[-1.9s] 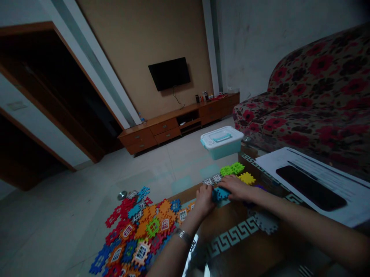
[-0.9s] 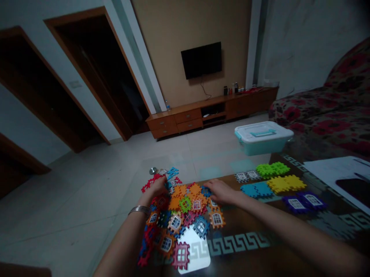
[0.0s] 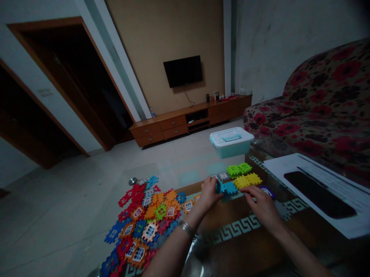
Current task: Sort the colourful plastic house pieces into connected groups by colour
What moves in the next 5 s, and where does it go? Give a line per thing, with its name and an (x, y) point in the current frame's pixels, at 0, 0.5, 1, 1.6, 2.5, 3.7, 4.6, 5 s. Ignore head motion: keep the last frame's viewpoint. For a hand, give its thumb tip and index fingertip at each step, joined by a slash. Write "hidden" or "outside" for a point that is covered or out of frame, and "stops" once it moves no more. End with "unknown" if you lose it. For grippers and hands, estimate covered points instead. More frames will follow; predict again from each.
light blue plastic piece: (219, 185) (233, 188) (231, 190) stops
dark blue plastic piece: hidden hidden hidden (168, 245) hidden (219, 231) stops
dark blue plastic piece: hidden hidden hidden hidden (111, 262) (180, 275) outside outside
left hand: (220, 197)/(218, 186) (234, 195)/(232, 186) (185, 223)/(187, 207) (115, 274)/(116, 260) (102, 272)/(103, 260) outside/(174, 274) outside/(184, 268) outside/(187, 276)
right hand: (246, 194)/(240, 193) (245, 200)/(237, 200) (225, 218)/(220, 219) (175, 254)/(168, 255) (138, 230)/(138, 227) (183, 262)/(183, 263) (172, 246)/(173, 230) (181, 253)/(176, 236)

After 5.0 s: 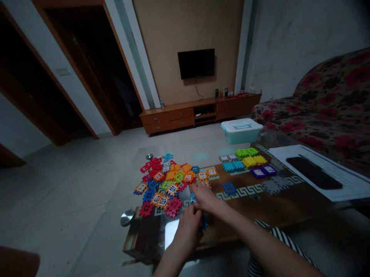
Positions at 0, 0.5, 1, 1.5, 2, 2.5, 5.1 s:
dark blue plastic piece: (230, 189) (230, 185) (232, 187) (244, 180) (246, 177) hidden (248, 177)
dark blue plastic piece: (204, 220) (213, 212) (220, 205) (221, 204) (221, 202) (218, 204) (233, 188)
left hand: (197, 234)/(203, 214) (210, 221)/(216, 210) (218, 209)/(224, 204) (217, 209)/(224, 203) (218, 208)/(225, 203) (176, 190)/(177, 185) (152, 191)/(147, 191)
right hand: (198, 201)/(193, 191) (233, 191)/(222, 178) (236, 193)/(227, 186) (248, 184)/(239, 176) (251, 181)/(240, 175) (230, 180)/(223, 176) (238, 195)/(231, 189)

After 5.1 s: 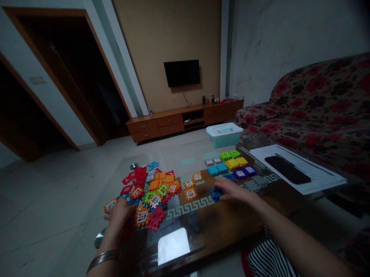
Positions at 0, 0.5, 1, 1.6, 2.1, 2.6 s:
dark blue plastic piece: (216, 192) (218, 182) stops
dark blue plastic piece: (132, 202) (133, 201) (138, 195) (178, 212) (180, 217) (191, 221)
dark blue plastic piece: hidden hidden hidden (123, 225) (123, 220) (125, 207)
left hand: (134, 204)/(129, 206) (135, 204)/(129, 205) (140, 199)/(131, 197) (156, 210)/(157, 205) (129, 221)/(124, 217) (136, 206)/(129, 202)
right hand: (221, 200)/(215, 193) (224, 187)/(218, 184) (209, 191)/(204, 189) (190, 213)/(183, 208) (183, 223)/(175, 213) (194, 224)/(188, 213)

